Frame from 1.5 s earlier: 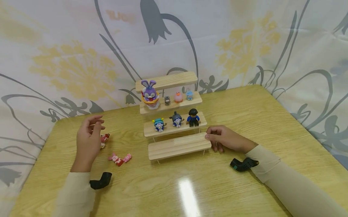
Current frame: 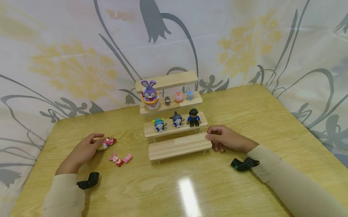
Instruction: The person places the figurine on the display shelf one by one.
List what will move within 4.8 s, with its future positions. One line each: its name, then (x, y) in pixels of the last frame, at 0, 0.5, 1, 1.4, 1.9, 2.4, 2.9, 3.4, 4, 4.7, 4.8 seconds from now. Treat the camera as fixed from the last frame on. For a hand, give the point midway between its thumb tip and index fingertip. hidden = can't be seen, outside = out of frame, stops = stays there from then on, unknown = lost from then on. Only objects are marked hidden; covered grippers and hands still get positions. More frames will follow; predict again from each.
pink bear figurine with red hat: (107, 143) (110, 144) (110, 143) (112, 137) (113, 127) (108, 116) (119, 117) (136, 117) (165, 121) (187, 130) (189, 131)
left hand: (107, 136) (111, 139) (115, 141) (118, 134) (117, 125) (112, 117) (122, 118) (135, 119) (165, 123) (188, 130) (190, 132)

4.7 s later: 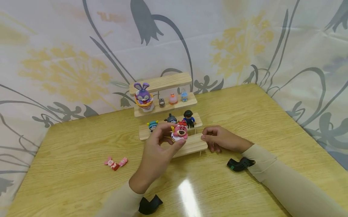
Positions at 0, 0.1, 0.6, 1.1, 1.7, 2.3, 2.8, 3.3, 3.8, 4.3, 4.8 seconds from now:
pink bear figurine with red hat: (180, 132) (183, 133) (188, 137) (190, 137) (192, 138) stops
left hand: (183, 132) (185, 134) (192, 139) (193, 139) (195, 139) (196, 140) (196, 140) (196, 138) (195, 139) (184, 144) (168, 149)

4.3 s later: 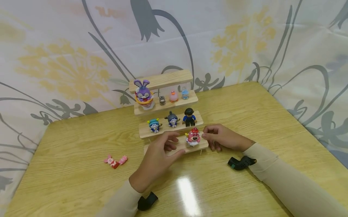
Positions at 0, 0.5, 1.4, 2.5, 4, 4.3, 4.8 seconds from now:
tiny pink figurine: (123, 160) (123, 160) (123, 160) (123, 160) (123, 158) (124, 156) (122, 151)
left hand: (185, 143) (169, 148) (147, 144) (126, 151) (129, 157) (129, 155) (129, 151)

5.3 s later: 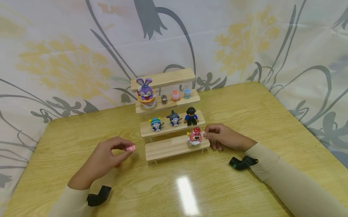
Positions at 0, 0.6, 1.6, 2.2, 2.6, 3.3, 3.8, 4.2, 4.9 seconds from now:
tiny pink figurine: (130, 148) (141, 149) (161, 147) (172, 146) (176, 144) stops
left hand: (137, 148) (145, 149) (167, 147) (177, 147) (181, 144) (182, 145) (182, 144) (179, 145) (163, 146)

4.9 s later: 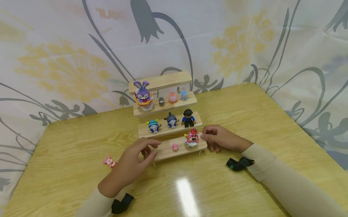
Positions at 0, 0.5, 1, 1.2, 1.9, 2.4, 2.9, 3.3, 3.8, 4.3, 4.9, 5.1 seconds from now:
Piglet figurine in red outfit: (110, 162) (110, 162) (110, 162) (110, 162) (110, 162) (112, 162) (113, 162) (116, 161) (117, 159) (118, 158) (122, 155) (123, 155)
left hand: (161, 147) (137, 142) (120, 141) (115, 143) (113, 156) (116, 160) (118, 161) (120, 159) (121, 158) (123, 157) (127, 155) (129, 155)

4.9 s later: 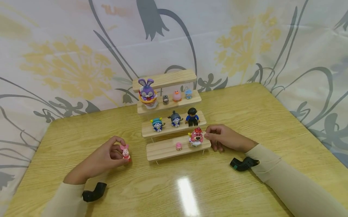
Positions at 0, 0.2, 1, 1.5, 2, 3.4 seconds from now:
Piglet figurine in red outfit: (126, 154) (127, 153) (134, 154) (139, 153) (144, 151) (155, 147)
left hand: (130, 153) (132, 153) (140, 155) (143, 154) (150, 151) (160, 148)

